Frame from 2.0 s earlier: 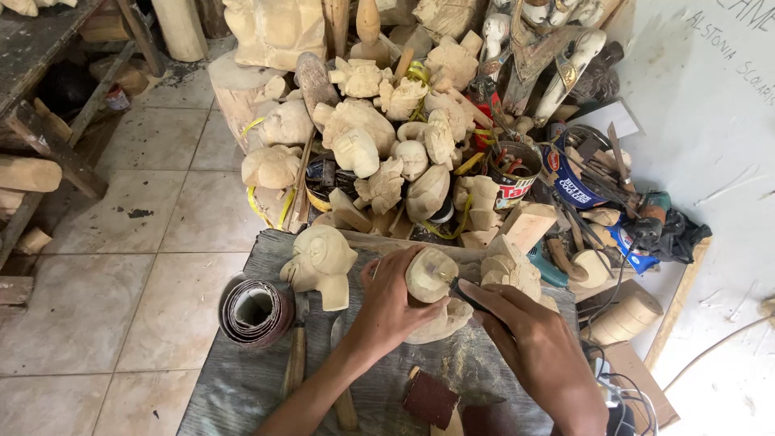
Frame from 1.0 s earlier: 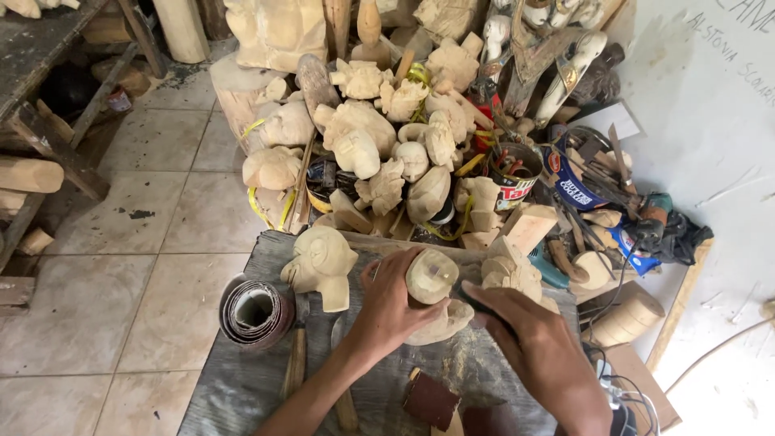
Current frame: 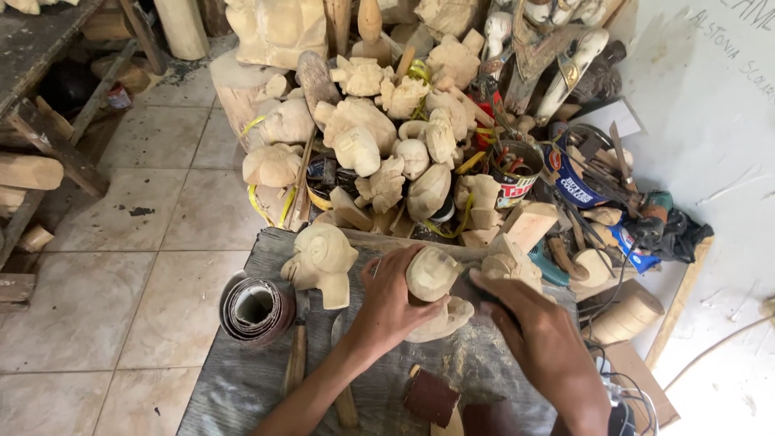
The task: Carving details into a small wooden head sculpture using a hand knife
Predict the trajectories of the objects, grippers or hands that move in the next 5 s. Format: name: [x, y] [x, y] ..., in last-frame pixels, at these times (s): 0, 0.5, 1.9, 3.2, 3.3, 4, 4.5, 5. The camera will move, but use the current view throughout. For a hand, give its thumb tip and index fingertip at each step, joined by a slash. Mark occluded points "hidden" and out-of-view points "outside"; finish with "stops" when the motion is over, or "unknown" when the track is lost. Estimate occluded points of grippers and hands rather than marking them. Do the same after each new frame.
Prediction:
dark corded rotary carving tool: [487, 296] [485, 290] [481, 310] [501, 306] [497, 312] [501, 297] [511, 295] [502, 306]
left hand: [450, 307]/[427, 251] [449, 307]/[426, 250] [449, 308]/[427, 250] [449, 304]/[429, 252] [447, 310]/[426, 249] [435, 315]/[431, 254] [440, 310]/[422, 252] [422, 297]/[424, 249]
right hand: [487, 309]/[473, 270] [484, 304]/[472, 266] [480, 323]/[462, 284] [501, 321]/[485, 287] [496, 326]/[478, 288] [500, 313]/[487, 280] [513, 312]/[499, 277] [502, 323]/[486, 288]

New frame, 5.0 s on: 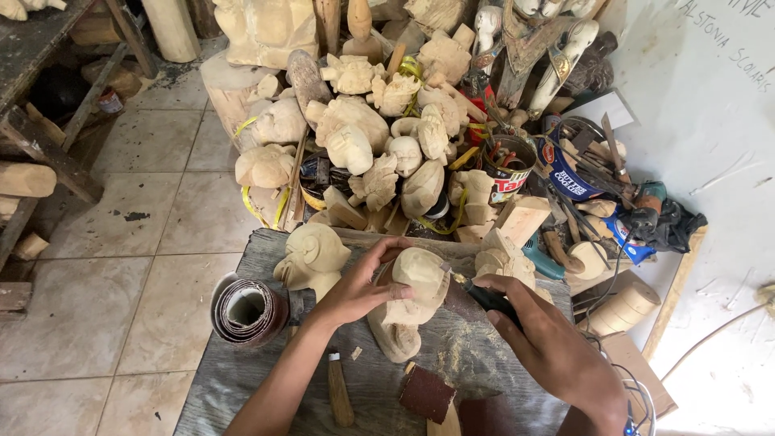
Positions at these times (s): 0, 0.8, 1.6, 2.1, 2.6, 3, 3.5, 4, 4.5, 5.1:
small pale wooden head sculpture: [415, 293] [413, 294] [416, 293] [418, 296] [418, 295] [419, 293] [425, 280] [422, 283] stops
dark corded rotary carving tool: [493, 300] [489, 306] [486, 303] [491, 305] [494, 298] [509, 289] [501, 297] [494, 295] [482, 284] [471, 289]
left hand: [413, 294]/[415, 245] [410, 293]/[414, 245] [412, 295]/[414, 250] [416, 296]/[420, 253] [417, 297]/[421, 253] [417, 290]/[413, 245] [448, 295]/[401, 243] [444, 308]/[419, 243] [427, 319]/[416, 245] [449, 314]/[406, 252]
right hand: [493, 317]/[477, 283] [486, 322]/[469, 293] [480, 318]/[463, 285] [486, 317]/[467, 284] [494, 311]/[478, 283] [508, 303]/[496, 271] [494, 313]/[485, 276] [491, 310]/[475, 274] [479, 296]/[471, 262] [467, 302]/[452, 271]

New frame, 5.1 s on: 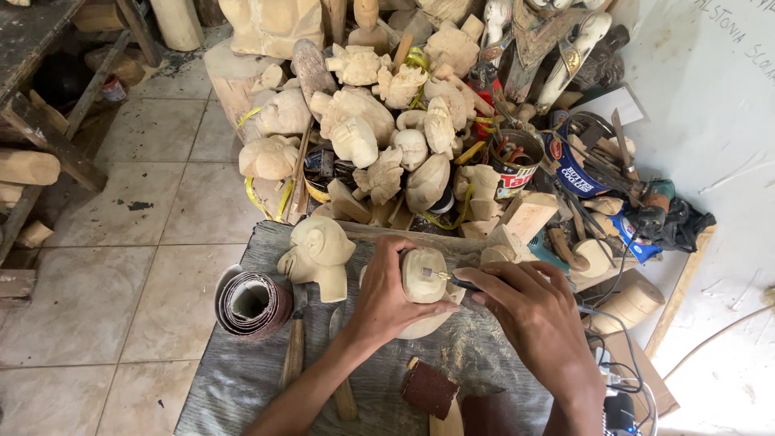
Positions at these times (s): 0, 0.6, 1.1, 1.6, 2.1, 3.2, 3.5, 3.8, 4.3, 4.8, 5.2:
right hand: [475, 300]/[460, 268] [474, 302]/[453, 273] [475, 299]/[454, 269] [477, 302]/[455, 269] [480, 304]/[454, 273] [492, 306]/[472, 270] [491, 316]/[464, 278] [481, 309]/[465, 273] [485, 302]/[473, 267] [495, 290]/[476, 259] [493, 292]/[478, 261]

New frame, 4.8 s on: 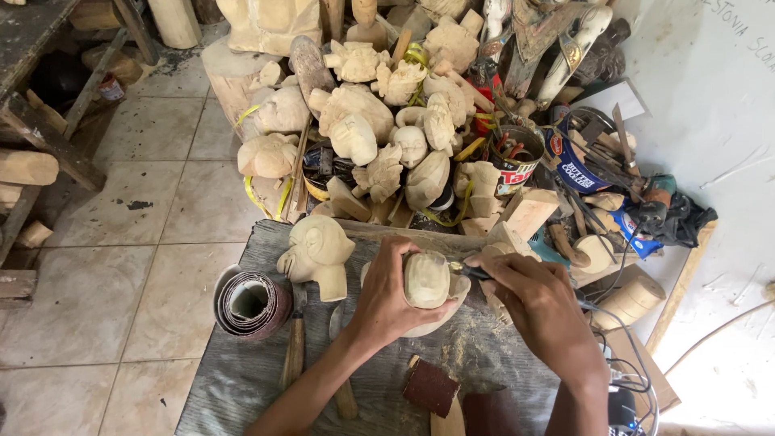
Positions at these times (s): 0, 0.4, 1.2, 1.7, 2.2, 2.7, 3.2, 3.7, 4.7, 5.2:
dark corded rotary carving tool: [480, 274] [480, 274] [493, 282] [496, 283] [493, 284] [494, 281] [489, 295] [493, 284] [491, 274] [491, 282]
right hand: [494, 289]/[476, 257] [492, 290]/[478, 259] [483, 301]/[461, 264] [482, 301]/[459, 268] [485, 305]/[462, 268] [481, 301]/[458, 267] [489, 313]/[459, 284] [489, 299]/[466, 267] [490, 297]/[457, 259] [501, 300]/[452, 274]

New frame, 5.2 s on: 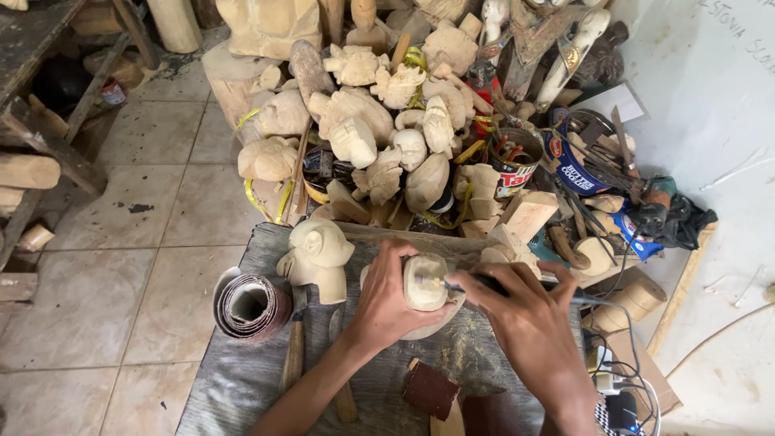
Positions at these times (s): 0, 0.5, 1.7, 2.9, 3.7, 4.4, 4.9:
dark corded rotary carving tool: [489, 285] [488, 290] [470, 297] [461, 300] [462, 292] [461, 291] [460, 299]
left hand: [451, 310]/[413, 251] [452, 311]/[412, 249] [453, 309]/[415, 253] [431, 299]/[416, 242] stops
right hand: [500, 302]/[451, 276] [487, 312]/[456, 278] [476, 309]/[452, 275] [454, 316]/[447, 286] [457, 306]/[446, 304] [454, 304]/[447, 303] [454, 310]/[444, 317]

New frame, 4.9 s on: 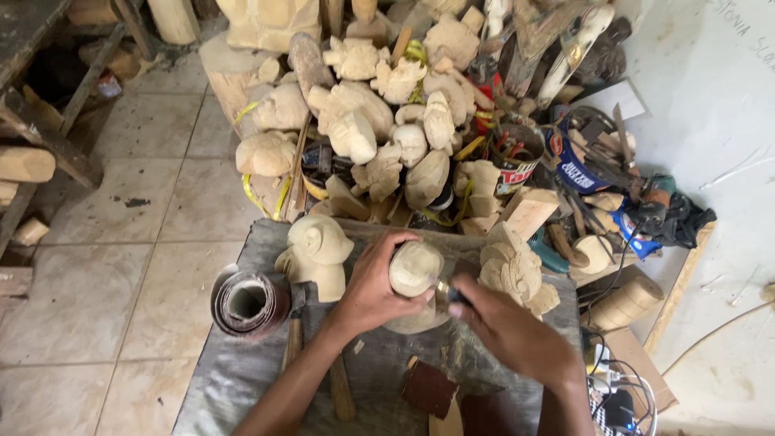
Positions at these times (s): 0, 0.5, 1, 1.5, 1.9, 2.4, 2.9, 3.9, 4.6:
dark corded rotary carving tool: [461, 297] [474, 288] [468, 285] [468, 282] stops
right hand: [455, 309]/[445, 315] [466, 305]/[458, 268] [460, 300]/[449, 285] [459, 295]/[449, 276] [460, 295]/[449, 275] [456, 291]/[449, 278] [456, 293]/[452, 264] [459, 300]/[456, 266] [458, 293]/[452, 266]

